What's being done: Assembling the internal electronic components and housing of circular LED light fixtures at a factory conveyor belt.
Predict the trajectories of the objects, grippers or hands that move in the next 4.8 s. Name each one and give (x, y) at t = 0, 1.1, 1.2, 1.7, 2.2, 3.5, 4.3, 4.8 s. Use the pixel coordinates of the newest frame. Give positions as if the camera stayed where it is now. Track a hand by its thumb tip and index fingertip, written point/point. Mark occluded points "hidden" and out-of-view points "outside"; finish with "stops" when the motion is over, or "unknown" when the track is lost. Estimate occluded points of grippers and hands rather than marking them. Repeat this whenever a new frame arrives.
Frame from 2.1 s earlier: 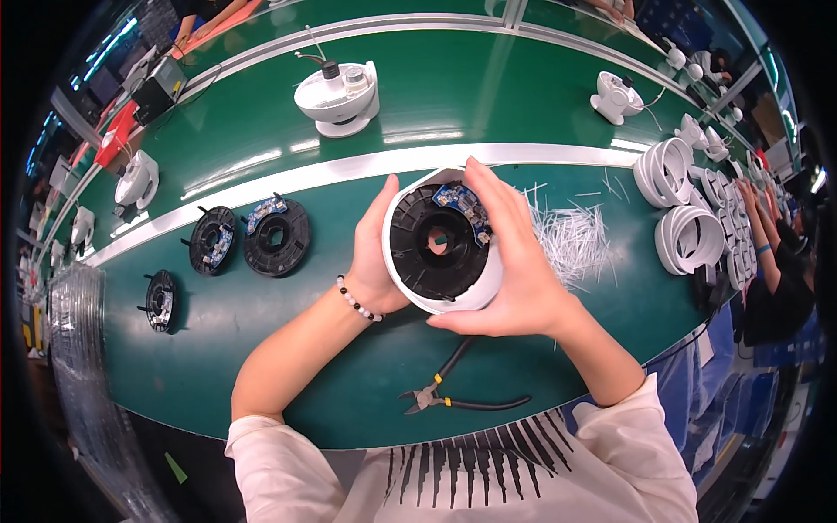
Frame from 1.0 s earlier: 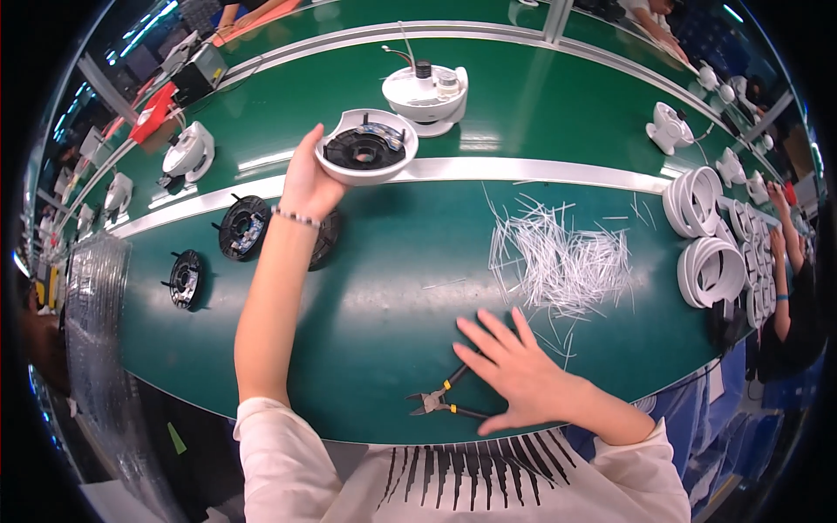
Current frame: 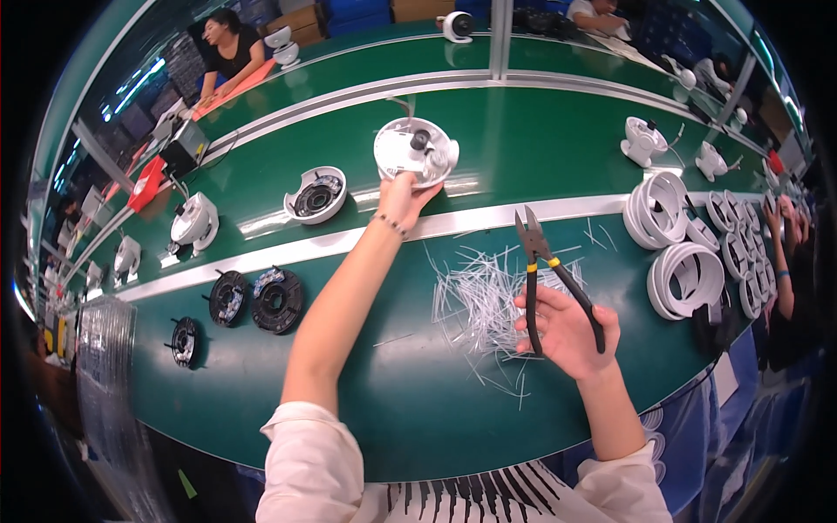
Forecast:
black and yellow cutting pliers: (545, 268) (575, 272) (604, 288) (508, 413) (446, 433) stops
white fixture body with wires: (415, 153) (474, 212) (484, 190) (484, 141) (533, 158) stops
black disc with circuit board: (276, 301) (276, 301) (276, 301) (276, 301) (276, 301) (341, 254) (291, 245) (301, 276)
white housing ring: (692, 278) (692, 278) (692, 278) (692, 278) (692, 278) (547, 329) (406, 382) (391, 280)
left hand: (412, 178)/(410, 158) (433, 240)/(421, 180) (431, 211)/(408, 159) (481, 149)/(483, 146) (298, 265)/(302, 238) (317, 246)/(328, 237) (287, 263)/(294, 230) (337, 296)/(324, 245)
right hand: (601, 305)/(528, 287) (628, 300)/(554, 285) (655, 313)/(569, 301) (567, 430)/(511, 395) (493, 457)/(461, 409) (546, 391)/(526, 383) (427, 428)/(388, 345) (390, 313)/(419, 231)

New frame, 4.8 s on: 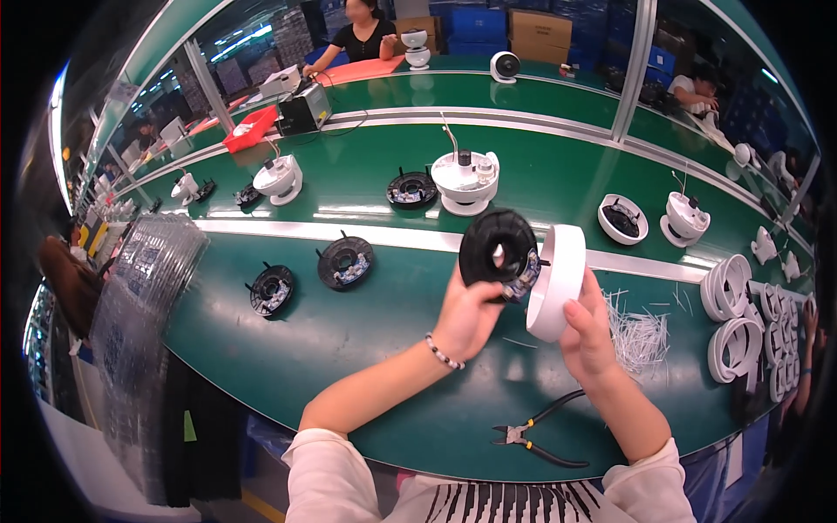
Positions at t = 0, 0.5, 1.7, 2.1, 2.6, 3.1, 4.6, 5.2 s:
black and yellow cutting pliers: (534, 435) (534, 435) (534, 435) (534, 435) (534, 435) (534, 435) (613, 170) (663, 153)
black disc with circuit board: (498, 255) (491, 290) (501, 280) (502, 277) (515, 274) (456, 202) (538, 184) (538, 184)
white housing ring: (557, 282) (510, 289) (501, 279) (501, 278) (513, 274) (455, 203) (537, 182) (537, 182)
left hand: (498, 285)/(492, 238) (445, 236)/(511, 252) (475, 281)/(491, 228) (449, 250)/(492, 222) (473, 270)/(490, 222) (412, 182)/(425, 184) (582, 176)/(577, 178) (585, 235)/(596, 214)
right hand: (564, 306)/(575, 252) (493, 349)/(544, 238) (472, 344)/(545, 237) (460, 330)/(529, 229) (456, 323)/(538, 241) (546, 465)/(543, 392) (638, 174)/(628, 156) (682, 162)/(677, 140)

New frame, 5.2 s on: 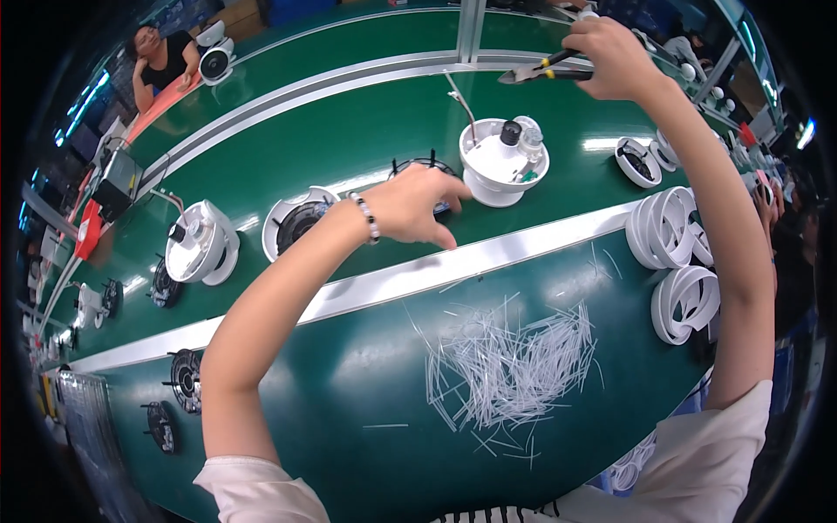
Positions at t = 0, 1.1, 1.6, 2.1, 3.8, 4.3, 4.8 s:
black and yellow cutting pliers: (549, 68) (331, 148) (276, 127) (281, 155) (393, 484) (398, 477) (387, 497)
black disc with circuit board: (425, 183) (302, 402) stops
black disc with circuit board: (165, 280) (165, 280) (165, 280) (165, 280) (237, 343) (259, 334) (311, 386)
left hand: (448, 232)/(459, 191) (280, 383)/(258, 367) (231, 205)/(228, 195) (242, 180)/(245, 178) (232, 370)/(207, 365) (240, 361)/(240, 350) (288, 410)/(260, 374)
right hand: (584, 75)/(569, 45) (412, 120)/(365, 77) (318, 114)/(304, 99) (314, 138)/(303, 123) (419, 493)/(390, 474) (420, 479)/(390, 468) (410, 507)/(388, 485)

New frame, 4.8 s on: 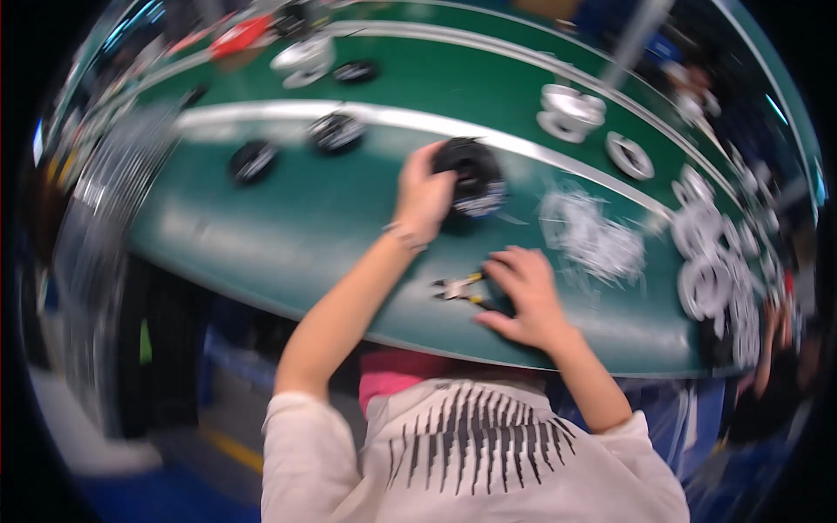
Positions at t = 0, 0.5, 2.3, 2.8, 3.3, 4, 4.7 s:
black and yellow cutting pliers: (477, 288) (491, 301) stops
black disc with circuit board: (467, 178) (516, 140) (573, 206) (557, 190) (530, 158) (551, 163) (533, 154)
white housing ring: (708, 286) (708, 286) (708, 286) (708, 286) (712, 297) (744, 306) (543, 270)
left hand: (450, 174)/(446, 143) (494, 131)/(507, 94) (563, 200)/(567, 160) (552, 183)/(550, 145) (533, 153)/(532, 123) (539, 160)/(536, 132) (523, 154)/(514, 128)
right hand: (483, 316)/(494, 267) (618, 253)/(659, 214) unknown

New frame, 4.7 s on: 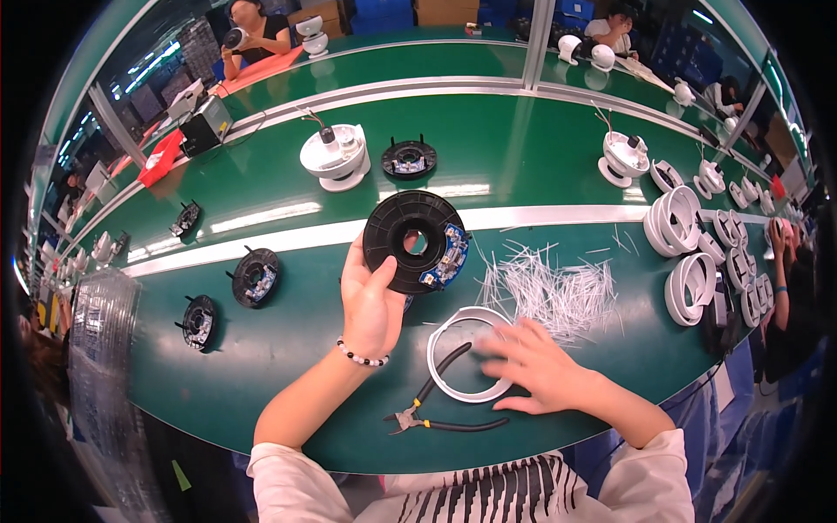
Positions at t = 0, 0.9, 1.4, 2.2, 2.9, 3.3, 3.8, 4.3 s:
black disc with circuit board: (415, 242) (415, 244) (409, 281) (394, 290) (401, 306) (413, 270) (339, 183) (502, 164)
white housing ring: (473, 354) (506, 251) (410, 282) (397, 293) (398, 312) (411, 266) (340, 185) (502, 164)
left hand: (395, 257)/(383, 223) (414, 279)/(390, 223) (356, 234)/(421, 230) (342, 253)/(400, 241) (361, 281)/(420, 260) (356, 228)/(405, 227) (308, 170)/(321, 175) (444, 121)/(448, 109)
right hand: (500, 404)/(495, 363) (491, 319)/(527, 206) (408, 352)/(451, 213) (406, 362)/(409, 232) (394, 370)/(437, 242) (445, 351)/(513, 241) (672, 307)/(686, 296) (530, 388)/(530, 332)

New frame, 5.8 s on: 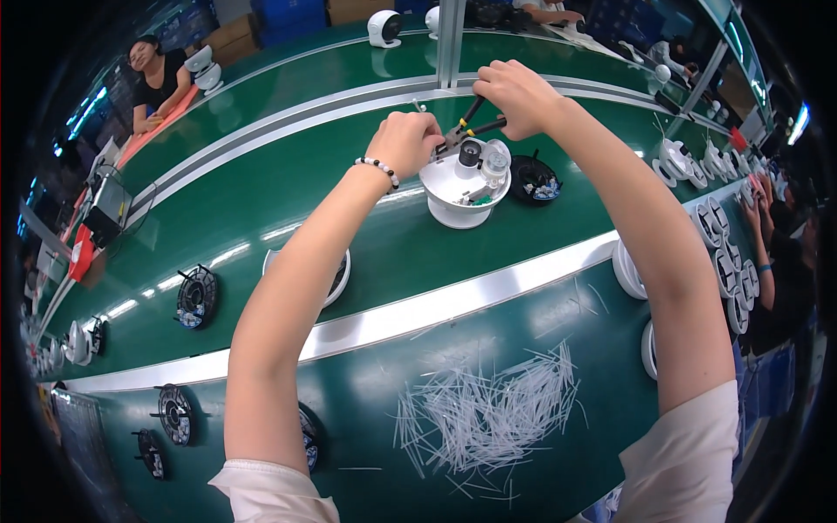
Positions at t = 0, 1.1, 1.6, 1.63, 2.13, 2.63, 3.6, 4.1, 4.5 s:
black and yellow cutting pliers: (469, 129) (568, 398) (617, 412) (614, 414) (556, 444) outside outside hidden hidden
black disc with circuit board: (534, 180) (554, 177) (606, 240) (604, 241) (240, 400) (255, 447) (178, 413) hidden hidden
black disc with circuit board: (196, 297) (196, 297) (196, 297) (196, 297) (196, 297) (196, 297) (305, 232) hidden hidden
white housing ring: (681, 331) (681, 331) (681, 331) (681, 331) (681, 331) (681, 331) (679, 325) (661, 297) (666, 303)
left hand: (437, 139)/(434, 138) (565, 190)/(564, 185) (601, 243)/(601, 242) (605, 251)/(605, 248) (243, 464)/(239, 450) (259, 491)/(253, 482) (293, 235)/(280, 211) unknown
right hand: (509, 120)/(488, 98) (575, 399)/(596, 376) (615, 401)/(633, 376) (613, 401)/(632, 376) (556, 435)/(564, 414) outside/(417, 522) (679, 355)/(691, 350) (642, 303)/(644, 309) (658, 301)/(657, 308)

